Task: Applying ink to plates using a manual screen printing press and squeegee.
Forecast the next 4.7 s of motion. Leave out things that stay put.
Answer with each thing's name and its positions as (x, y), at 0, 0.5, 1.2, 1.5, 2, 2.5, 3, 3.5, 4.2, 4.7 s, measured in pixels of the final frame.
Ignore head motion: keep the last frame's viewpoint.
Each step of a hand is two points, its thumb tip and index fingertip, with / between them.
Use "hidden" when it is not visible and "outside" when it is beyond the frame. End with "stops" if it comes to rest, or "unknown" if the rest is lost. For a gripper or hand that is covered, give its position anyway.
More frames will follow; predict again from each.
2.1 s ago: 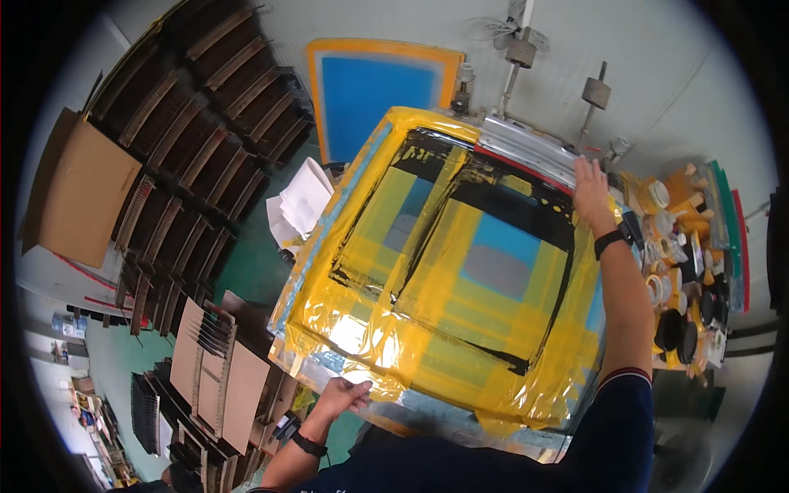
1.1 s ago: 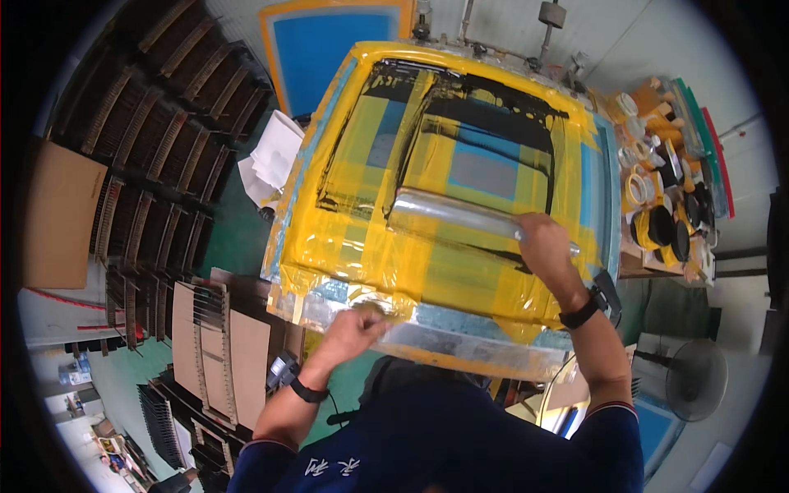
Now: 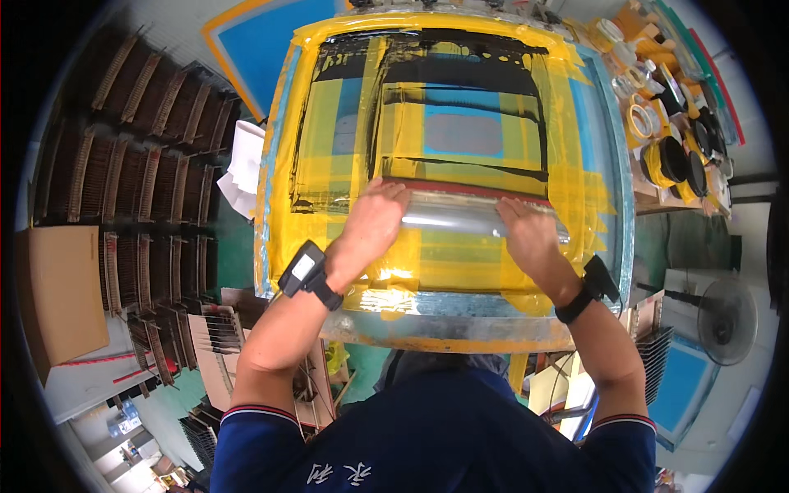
aluminium squeegee with red blade: (459, 212) (460, 169) (461, 94) (456, 51) (466, 9) (466, 9) (466, 9) (466, 9) hidden hidden
yellow-taped printing screen frame: (438, 154) (438, 154) (438, 154) (438, 154) (430, 158) (439, 148) (428, 156) (408, 50) outside outside
white paper sheet with black print: hidden hidden hidden hidden hidden hidden hidden (471, 180) (471, 173) (414, 272)
left hand: (392, 205)/(407, 189) (390, 168)/(409, 157) (396, 96)/(414, 83) (369, 187)/(366, 145) (356, 334)/(361, 322) (355, 309)/(358, 297) (378, 261)/(372, 245) (384, 245)/(386, 220) (387, 234)/(394, 224) (372, 335)/(374, 329)
right hand: (514, 218)/(502, 203) (517, 183)/(506, 169) (514, 107)/(500, 98) (514, 67)/(501, 56) (534, 105)/(528, 80) (551, 308)/(560, 287) (603, 322)/(636, 261) unknown

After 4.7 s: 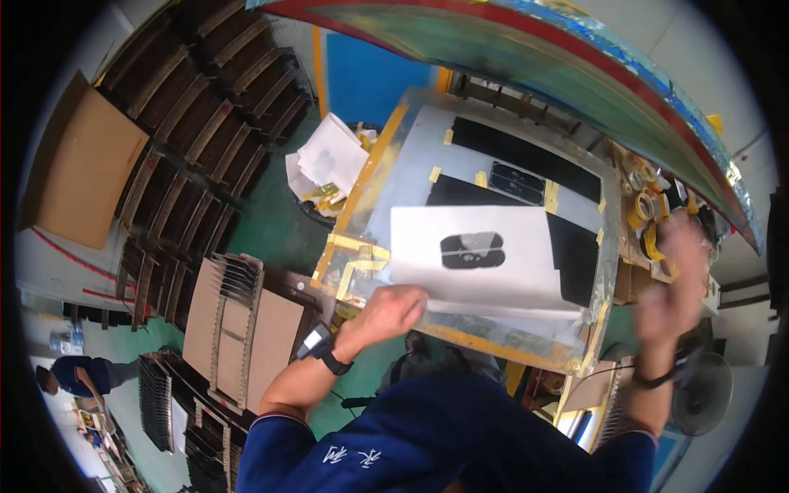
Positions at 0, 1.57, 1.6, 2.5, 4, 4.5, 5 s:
white paper sheet with black print: (475, 259) (347, 176) (349, 175) (334, 166) hidden hidden hidden
blue dust roller: hidden hidden hidden hidden (570, 457) (584, 464) (552, 461)
left hand: (420, 306)/(424, 300) (329, 195)/(322, 194) (330, 201)/(320, 198) (319, 170)/(320, 161) (540, 444)/(563, 434) (554, 455)/(572, 441) (520, 453)/(544, 440)
right hand: (645, 283)/(668, 235) (490, 299)/(495, 279) (486, 299)/(492, 279) (474, 342)/(482, 323) (513, 472)/(514, 470) stops

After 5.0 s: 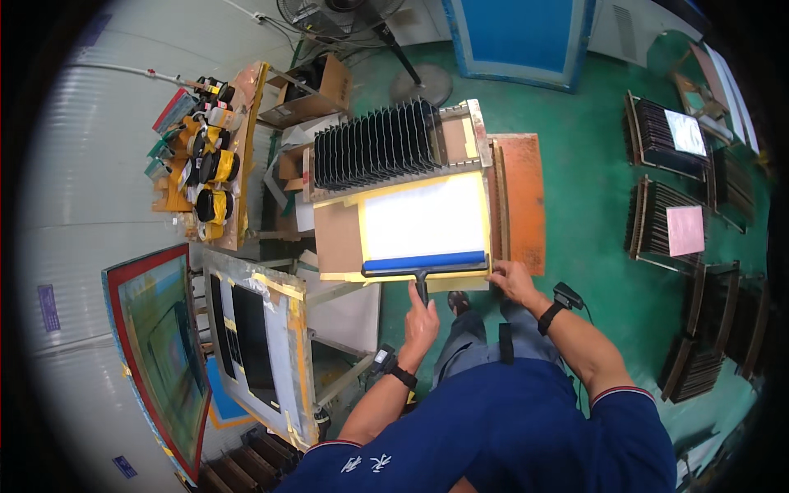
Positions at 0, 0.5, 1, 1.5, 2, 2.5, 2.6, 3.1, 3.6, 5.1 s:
blue dust roller: (424, 263) (422, 286) (245, 375) (232, 356) (226, 346) (237, 351) (229, 350) (234, 353) (236, 334) (232, 349)
left hand: (431, 297)/(407, 275) (433, 324)/(410, 303) (274, 390)/(254, 387) (247, 361)/(240, 360) (244, 355)/(237, 356) (259, 360)/(244, 360) (249, 358)/(237, 358) (261, 372)/(248, 370) (256, 357)/(245, 350) (244, 366)/(233, 357)
right hand: (487, 275)/(493, 271) (496, 276)/(490, 268) (466, 304)/(467, 294) (350, 324)/(351, 315) (352, 308)/(348, 299) (344, 307)/(344, 300) (339, 310)/(339, 303) (337, 332)/(335, 322) (395, 327)/(397, 317) (352, 339)/(354, 328)

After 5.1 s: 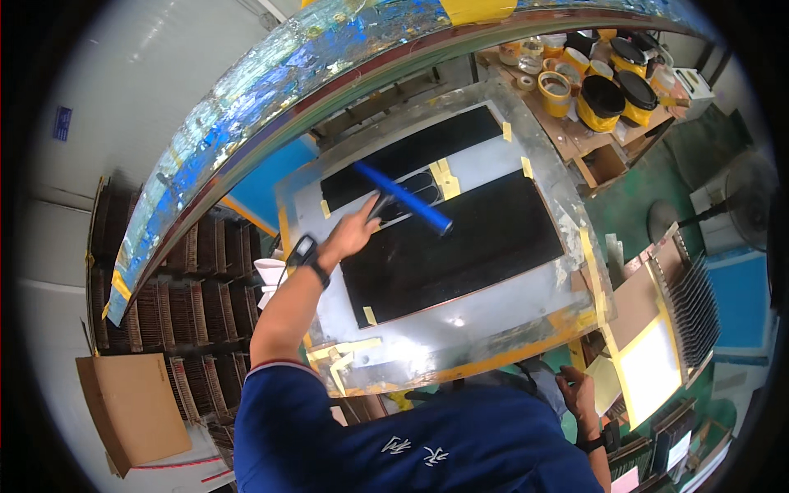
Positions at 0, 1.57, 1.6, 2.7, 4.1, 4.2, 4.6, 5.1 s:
blue dust roller: (403, 197) (652, 357) stops
left hand: (377, 222)/(375, 195) (519, 387)/(523, 370) (498, 386)/(501, 370) (369, 367)/(366, 359) stops
right hand: (559, 381)/(563, 370) (615, 370)/(615, 366) (611, 358)/(612, 354) (438, 162)/(440, 162) stops

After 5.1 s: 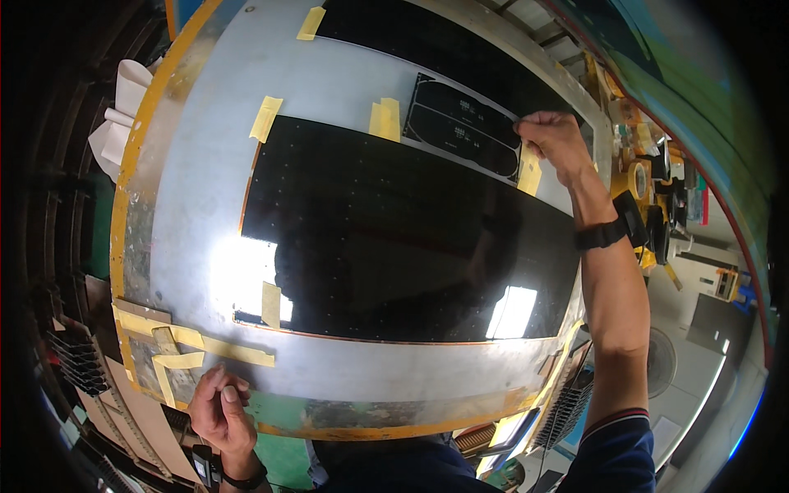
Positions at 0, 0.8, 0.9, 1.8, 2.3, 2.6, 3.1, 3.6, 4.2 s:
aluminium squeegee with red blade: hidden hidden hidden hidden outside outside outside (520, 41) (513, 405)
yellow-taped printing screen frame: (697, 92) (697, 92) (697, 92) hidden (452, 183) (382, 140) (368, 127) (381, 142) (414, 147)
left hand: (227, 388)/(218, 365) (232, 377)/(223, 355) (233, 374)/(227, 353) (256, 421)/(252, 394) (214, 421)/(211, 416) (237, 364)/(242, 367) (240, 387)/(244, 392) (242, 369)/(246, 373) (298, 281)/(343, 230)
right hand: (517, 128)/(520, 130) (541, 152)/(537, 132) (548, 168)/(540, 137) unknown

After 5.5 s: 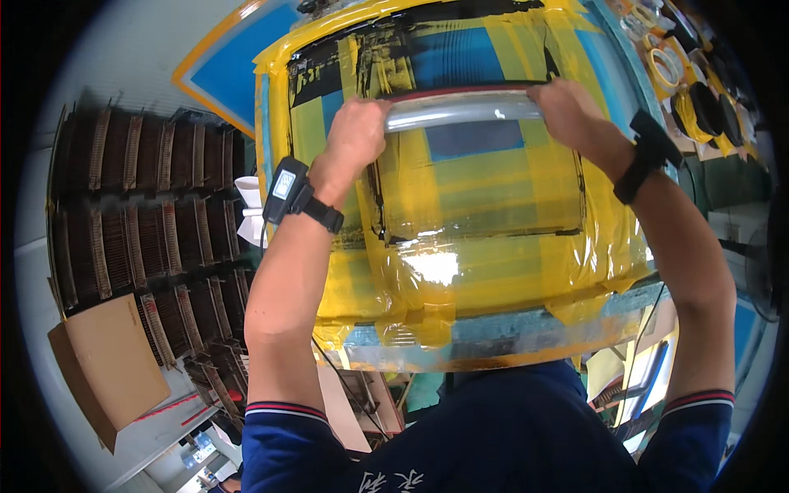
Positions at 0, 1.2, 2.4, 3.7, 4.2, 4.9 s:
aluminium squeegee with red blade: (466, 108) outside hidden hidden hidden hidden
yellow-taped printing screen frame: (450, 160) (407, 195) outside stops
small black printed plate: (471, 133) (471, 133) (471, 133) (385, 338) (329, 444) (326, 446)
left hand: (367, 125)/(389, 109) (389, 346)/(388, 334) (407, 177)/(404, 162) (334, 346)/(318, 316) (313, 439)/(295, 419) (311, 441)/(297, 422)
right hand: (547, 103)/(541, 104) (610, 102)/(596, 72) unknown

